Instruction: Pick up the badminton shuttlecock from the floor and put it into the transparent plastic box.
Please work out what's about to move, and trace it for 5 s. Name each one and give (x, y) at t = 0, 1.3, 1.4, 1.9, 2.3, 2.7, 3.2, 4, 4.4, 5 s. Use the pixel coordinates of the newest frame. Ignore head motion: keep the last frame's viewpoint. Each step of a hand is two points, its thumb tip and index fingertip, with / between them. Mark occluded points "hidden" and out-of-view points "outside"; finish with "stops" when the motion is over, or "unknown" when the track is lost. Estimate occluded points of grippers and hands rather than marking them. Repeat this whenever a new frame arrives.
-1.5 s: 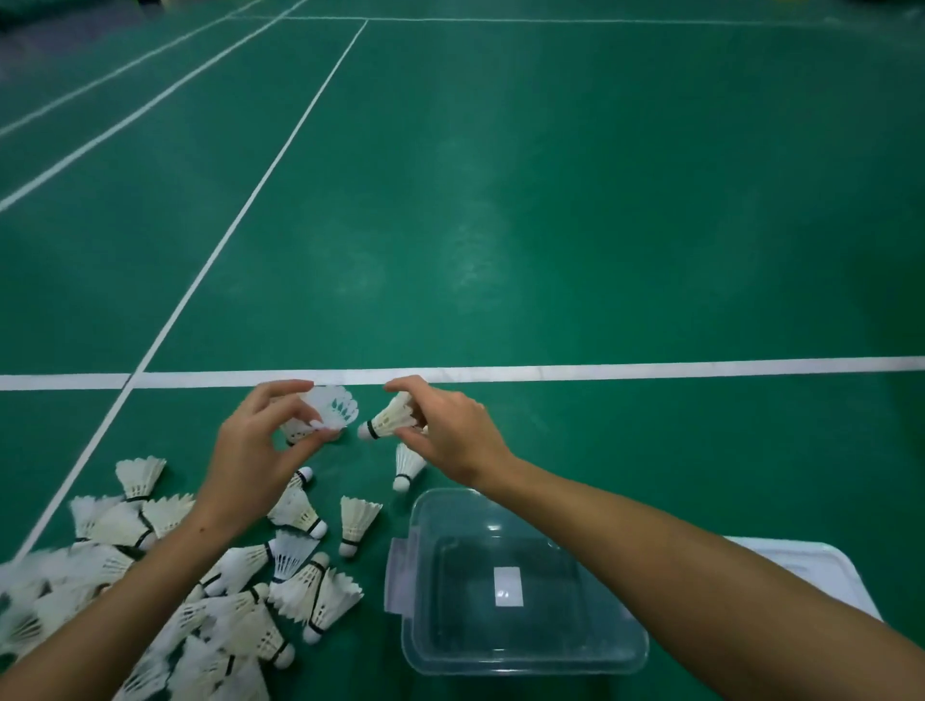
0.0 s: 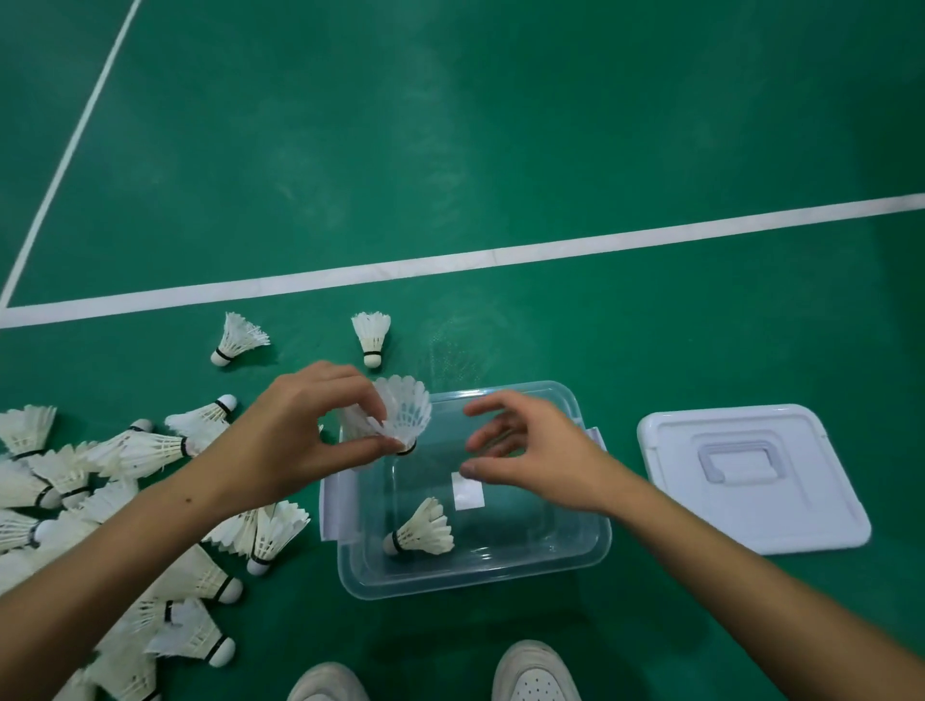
cream feather shuttlecock: (421, 530) (421, 530) (421, 530) (421, 530) (421, 530) (421, 547) (415, 549) (424, 535) stops
white plastic shuttlecock: (400, 411) (468, 507) (457, 519) (450, 530) (450, 530) (453, 528) (453, 534) (460, 527) stops
white feather shuttlecock: (361, 423) (383, 444) (385, 447) (416, 461) (465, 455) (499, 491) (475, 529) (487, 523) stops
white feather shuttlecock: (371, 337) (371, 337) (371, 337) (371, 337) (371, 337) (371, 337) (371, 337) (371, 337) (371, 337) (342, 314)
cream feather shuttlecock: (292, 448) (292, 448) (292, 448) (292, 448) (292, 448) (292, 448) (292, 448) (292, 448) (293, 444) (239, 369)
left hand: (397, 448)/(377, 431) (398, 464)/(405, 375) (397, 470)/(405, 381) (423, 486)/(438, 401) (472, 475)/(502, 388) (445, 545)/(459, 450) (447, 553)/(460, 482) (284, 430)/(274, 371) (313, 442)/(307, 379) (256, 337)/(243, 291)
right hand: (463, 472)/(466, 414) (471, 503)/(467, 454) (460, 518)/(457, 469) (467, 498)/(471, 459) (473, 472)/(476, 428) (510, 493)/(494, 430) (477, 549)/(473, 475) (402, 369)/(404, 323) (357, 344)/(358, 295) (376, 335)/(366, 298)

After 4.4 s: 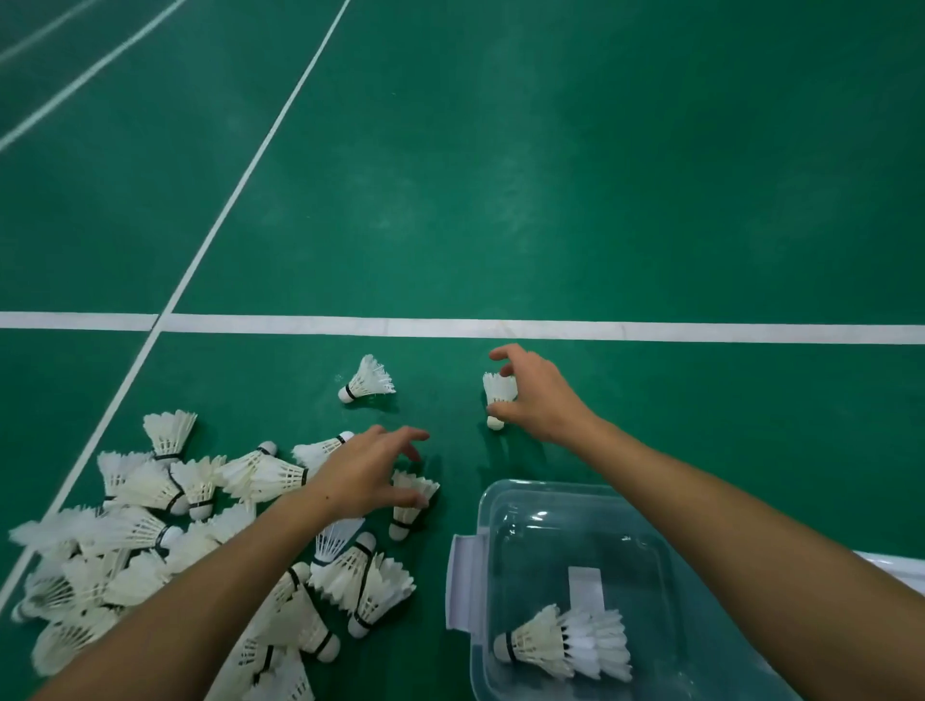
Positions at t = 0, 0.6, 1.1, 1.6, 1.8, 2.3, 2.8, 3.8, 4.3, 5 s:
white feather shuttlecock: (499, 397) (498, 397) (514, 386) (644, 555) (582, 579) (527, 563) stops
white feather shuttlecock: (367, 380) (377, 374) (423, 352) (539, 472) (517, 461) (500, 482) (571, 509) (572, 558) (565, 566) (565, 566)
cream feather shuttlecock: (410, 502) (365, 409) (399, 419) (506, 599) (496, 591) (470, 611) (520, 624) (503, 542) (581, 525) (650, 554)
left hand: (432, 504)/(430, 433) (385, 381)/(380, 334) (430, 374)/(413, 377) (562, 524)/(526, 518) (537, 517)/(509, 507) (516, 539)/(494, 531) (596, 563)/(559, 545) (517, 550)/(511, 493) (570, 554)/(560, 555) (605, 581)/(615, 517)
right hand: (490, 409)/(496, 357) (501, 398)/(495, 358) (513, 393)/(516, 337) (655, 572)/(664, 495) (579, 590)/(590, 542) (538, 564)/(554, 541) (625, 584)/(632, 519) (589, 570)/(590, 512) (613, 580)/(622, 514) (661, 578)/(664, 508)

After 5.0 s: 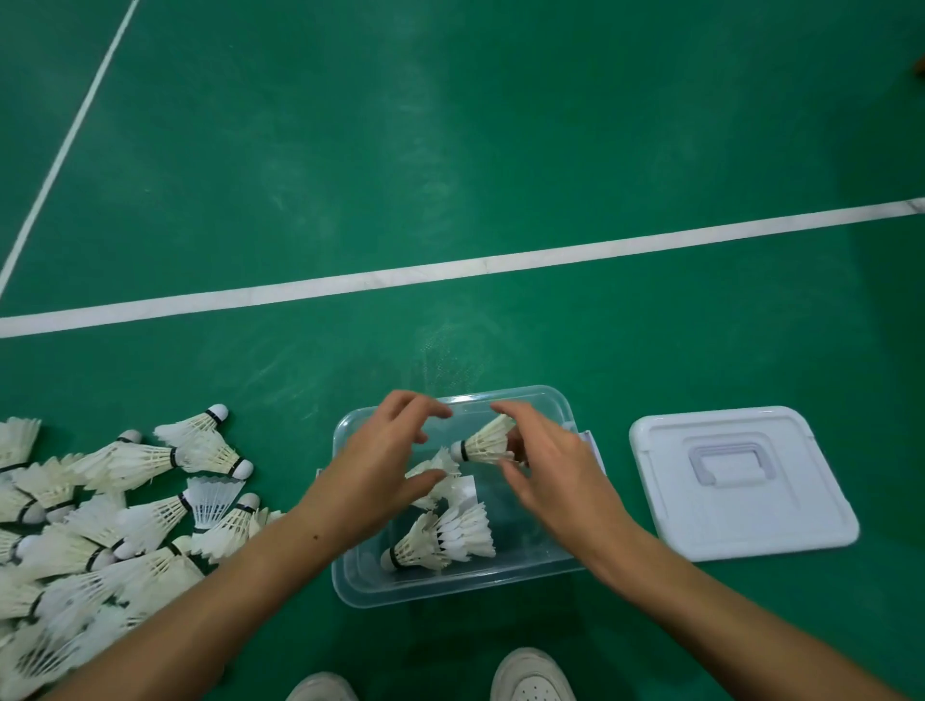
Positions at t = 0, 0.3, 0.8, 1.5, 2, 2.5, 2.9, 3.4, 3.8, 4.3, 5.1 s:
cream feather shuttlecock: (486, 442) (470, 460) (453, 473) (455, 484) (455, 484) (455, 484) (455, 484) (455, 484) (455, 484) hidden hidden
white feather shuttlecock: (214, 455) (214, 455) (214, 455) (214, 455) (214, 455) (231, 457) (247, 425) (272, 387) (453, 408) (511, 447) (505, 453)
white feather shuttlecock: (192, 428) (192, 428) (192, 428) (192, 428) (192, 428) (192, 428) (209, 417) (228, 392) (381, 406) (456, 419) (450, 436)
cream feather shuttlecock: (143, 463) (143, 463) (143, 463) (143, 463) (143, 463) (170, 454) (186, 449) (212, 443) (360, 469) (435, 476) (436, 488)
left hand: (446, 472)/(449, 417) (442, 490)/(441, 433) (429, 488)/(433, 443) (211, 481)/(173, 423) (119, 485)/(83, 443) (184, 460)/(171, 388) (210, 432)/(196, 396) (213, 413)/(208, 369) (366, 434)/(370, 385) (437, 441)/(449, 404) (435, 456)/(444, 422)
right hand: (499, 461)/(492, 402) (496, 469)/(476, 414) (462, 493)/(461, 434) (244, 430)/(242, 377) (158, 455)/(141, 411) (228, 447)/(200, 405) (242, 421)/(237, 390) (279, 387)/(275, 355) (457, 418)/(466, 368) (513, 453)/(517, 406) (527, 466)/(520, 421)

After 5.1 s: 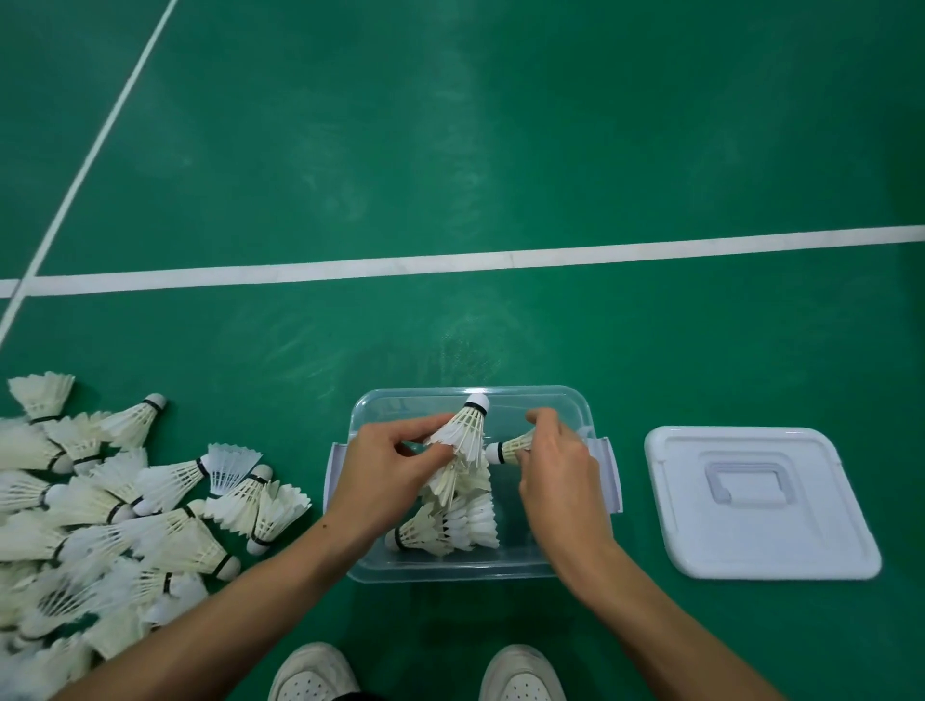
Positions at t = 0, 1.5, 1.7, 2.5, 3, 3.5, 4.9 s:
white feather shuttlecock: (462, 428) (467, 433) (477, 425) (496, 444) (464, 469) (496, 460) (496, 460)
cream feather shuttlecock: (444, 478) (465, 480) (469, 479) (411, 455) (372, 438) (417, 428) (510, 499)
left hand: (446, 446)/(457, 414) (465, 437)/(469, 428) (478, 432)/(482, 421) (495, 471)/(500, 448) (416, 431)/(400, 395) (423, 390)/(424, 381) (490, 529)/(496, 475)
right hand: (537, 465)/(534, 419) (489, 465)/(490, 423) (487, 445)/(488, 416) (515, 438)/(520, 417) (473, 485)/(476, 476) (421, 508)/(426, 495) (531, 498)/(531, 490)

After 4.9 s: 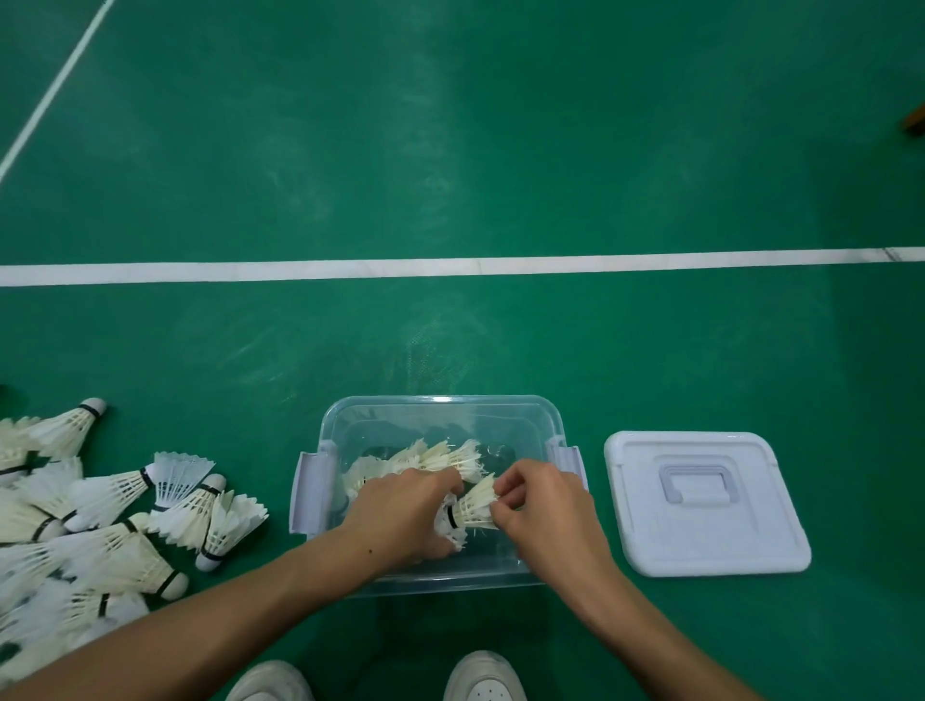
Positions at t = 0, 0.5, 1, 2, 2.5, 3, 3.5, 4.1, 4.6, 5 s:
cream feather shuttlecock: (476, 506) (465, 523) stops
white feather shuttlecock: (231, 526) (231, 526) (231, 526) (231, 526) (220, 528) (184, 478) (433, 447) (392, 500) (406, 486) (402, 488)
cream feather shuttlecock: (189, 513) (189, 513) (189, 513) (189, 513) (194, 508) (161, 467) (299, 405) (355, 415) (387, 424) (430, 441)
bluish-white plastic shuttlecock: (176, 477) (176, 477) (176, 477) (176, 477) (162, 455) (144, 429) (286, 444) (313, 454) (324, 472) (375, 470)
left hand: (455, 536)/(462, 481) (455, 533)/(460, 488) (482, 493)/(475, 444) (86, 514)/(71, 449) (183, 545)/(213, 470) (139, 450)/(144, 438) (265, 402)/(270, 391) (330, 408)/(328, 396) (375, 403)/(356, 418) (429, 403)/(401, 409)
right hand: (497, 504)/(496, 496) (487, 531)/(485, 525) (506, 462)/(515, 437) (152, 509)/(168, 454) (215, 543)/(231, 463) (178, 488)/(172, 419) (442, 459)/(451, 403) (409, 501)/(411, 446) (420, 510)/(428, 436) (420, 471)/(426, 399)

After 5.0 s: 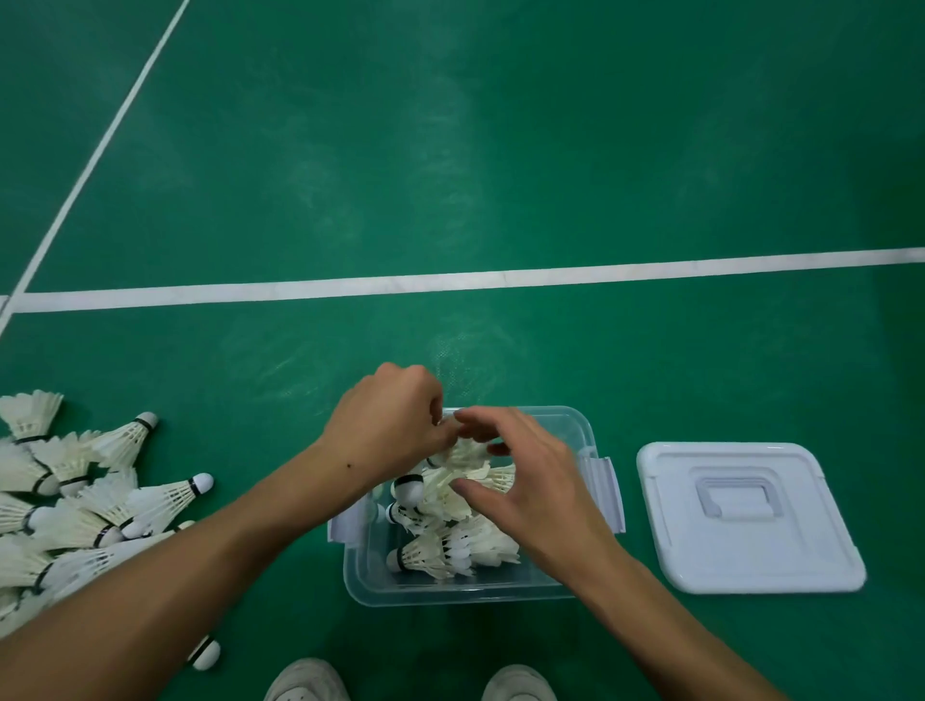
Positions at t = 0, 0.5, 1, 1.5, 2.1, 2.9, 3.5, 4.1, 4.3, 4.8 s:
cream feather shuttlecock: (461, 452) (489, 473) (455, 493) (465, 497) (462, 498) (456, 500) hidden hidden hidden hidden
bluish-white plastic shuttlecock: (408, 481) (366, 456) (411, 427) (458, 446) (525, 476) (493, 495) hidden hidden hidden hidden
left hand: (459, 415)/(432, 421) (421, 394)/(401, 405) (430, 427)/(433, 378) (449, 469)/(442, 465) (450, 529)/(472, 453) (443, 500)/(462, 464) (289, 496)/(272, 418) (50, 619)/(29, 548) (95, 608)/(80, 546) (161, 567)/(154, 536)
right hand: (451, 482)/(457, 411) (495, 490)/(501, 429) (460, 511)/(470, 450) (490, 472)/(501, 413) (535, 489)/(541, 478) (489, 511)/(505, 480) (328, 477)/(347, 408) (110, 583)/(104, 517) (147, 583)/(130, 534) (195, 574)/(176, 537)

